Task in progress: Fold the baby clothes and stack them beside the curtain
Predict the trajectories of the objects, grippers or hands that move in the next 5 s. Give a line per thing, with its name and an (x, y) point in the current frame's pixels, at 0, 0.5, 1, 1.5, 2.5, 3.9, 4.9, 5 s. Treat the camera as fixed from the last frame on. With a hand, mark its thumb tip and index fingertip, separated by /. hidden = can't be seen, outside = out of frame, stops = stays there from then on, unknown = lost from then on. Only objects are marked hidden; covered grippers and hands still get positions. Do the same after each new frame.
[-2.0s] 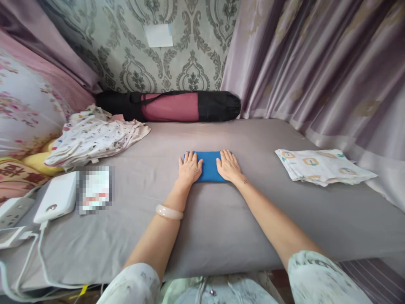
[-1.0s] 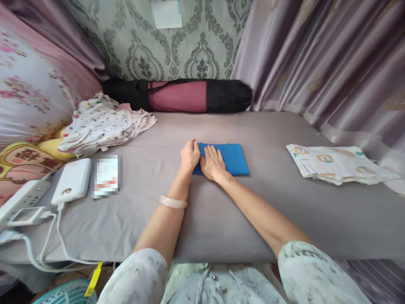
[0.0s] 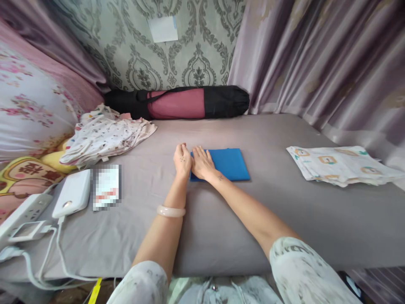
left hand: (184, 146)/(187, 143) (214, 161)/(213, 153) (213, 159)/(206, 151) (209, 158)/(202, 151) (203, 152)/(200, 150) (206, 154)/(211, 150) (217, 155)/(214, 146) (218, 156)/(214, 147)
right hand: (193, 158)/(194, 148) (217, 162)/(215, 153) (223, 159)/(226, 150) (228, 156)/(234, 149) (236, 154)/(232, 152) (232, 154)/(224, 150) (221, 156)/(221, 147) (221, 157)/(222, 148)

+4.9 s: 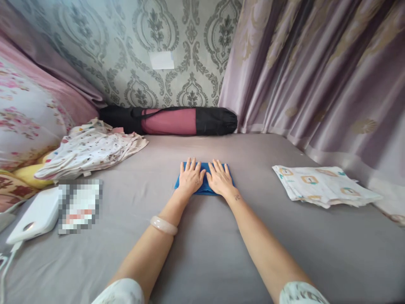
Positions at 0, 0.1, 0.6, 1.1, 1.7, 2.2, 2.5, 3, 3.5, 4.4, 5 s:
left hand: (204, 173)/(201, 163) (205, 174)/(201, 165) (201, 171)/(195, 161) (199, 172)/(191, 164) (198, 173)/(193, 166) (182, 163)/(183, 159) (178, 162)/(180, 158) (171, 161)/(174, 156) (171, 161)/(174, 156) (201, 175)/(201, 167) (198, 176)/(194, 166)
right hand: (208, 174)/(209, 164) (208, 175)/(210, 165) (214, 171)/(220, 163) (215, 172)/(222, 165) (212, 172)/(220, 164) (204, 173)/(210, 165) (203, 173)/(210, 164) unknown

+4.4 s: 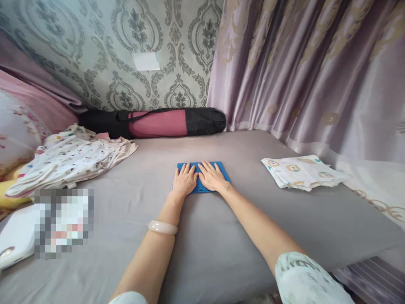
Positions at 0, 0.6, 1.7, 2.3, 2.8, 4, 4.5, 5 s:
blue folded garment: (202, 177) (204, 178) (205, 179) (210, 180) (267, 172) (308, 170) (311, 168) (307, 170)
left hand: (197, 174)/(195, 166) (194, 175)/(189, 166) (185, 172)/(179, 173) (186, 170)/(178, 174) (234, 159)/(228, 164) (288, 168)/(284, 171) (290, 177)/(284, 164) (284, 178)/(282, 171)
right hand: (199, 174)/(199, 164) (210, 175)/(213, 166) (220, 175)/(220, 172) (224, 173)/(229, 173) (276, 167)/(276, 170) (327, 167)/(327, 168) (327, 165)/(324, 164) (315, 158)/(312, 156)

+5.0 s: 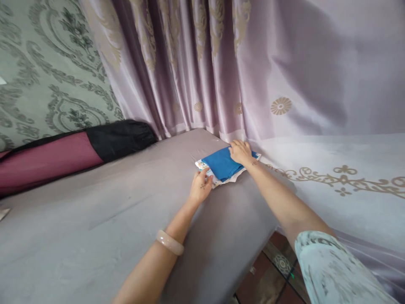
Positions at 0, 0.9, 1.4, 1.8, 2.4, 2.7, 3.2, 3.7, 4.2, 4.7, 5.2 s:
blue folded garment: (227, 162) (231, 162) (224, 162) hidden hidden hidden hidden (220, 171) stops
white printed baby shirt: outside outside outside outside outside outside outside outside outside (41, 204) (87, 201)
left hand: (210, 178)/(209, 170) (134, 205)/(137, 200) (134, 203)/(137, 198) (134, 204)/(136, 198) (36, 231)/(49, 220) outside unknown
right hand: (232, 148)/(232, 145) (211, 159)/(210, 156) (204, 164)/(201, 159) unknown

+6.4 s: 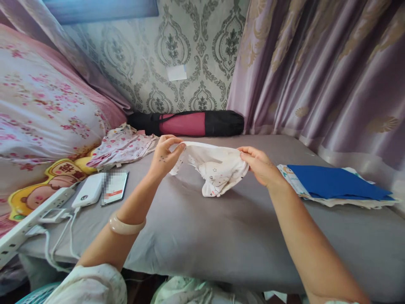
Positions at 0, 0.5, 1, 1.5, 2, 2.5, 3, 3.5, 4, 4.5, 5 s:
white printed baby shirt: (216, 168) (212, 183) (208, 189) (208, 190) (208, 190) (208, 190) (206, 189) (209, 160) (206, 158) (205, 171) (213, 159)
left hand: (186, 146)/(185, 145) (186, 152)/(185, 156) (190, 159)/(193, 158) (196, 164)/(196, 164) (195, 163)/(194, 164) (192, 162)/(191, 167) (189, 160)/(186, 164) (178, 137)/(176, 138) (170, 123)/(172, 125) (181, 138)/(181, 141) (187, 138)/(187, 141)
right hand: (238, 155)/(235, 152) (234, 165)/(231, 158) (230, 170)/(224, 165) (229, 167)/(227, 169) (232, 162)/(231, 166) (237, 159)/(234, 159) (242, 161)/(242, 165) (247, 132)/(243, 134) (252, 126)/(247, 131) (245, 135)/(243, 140) (245, 139)/(244, 143)

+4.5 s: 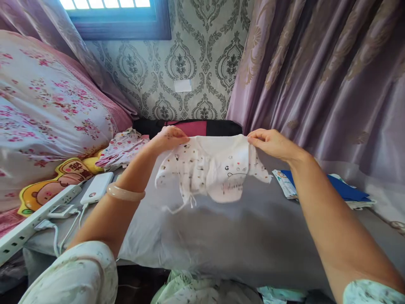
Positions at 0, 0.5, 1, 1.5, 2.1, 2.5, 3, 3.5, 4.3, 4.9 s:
white printed baby shirt: (214, 167) (220, 159) (218, 164) (218, 154) (214, 200) (213, 194) (211, 182) (211, 180) (210, 177) (209, 176)
left hand: (193, 141)/(192, 143) (198, 141)/(197, 144) (198, 135)/(196, 138) (192, 133)/(191, 137) (193, 170)/(190, 172) (195, 164)/(195, 166) (198, 156)/(194, 159) (201, 157)/(198, 159) (203, 155)/(202, 153) (226, 164)/(229, 164)
right hand: (245, 140)/(243, 144) (245, 144)/(244, 148) (244, 138)/(245, 144) (249, 133)/(247, 137) (229, 168)/(229, 172) (228, 168)/(229, 171) (224, 160)/(225, 163) (220, 157)/(220, 159) (239, 156)/(237, 159) (251, 177)/(253, 177)

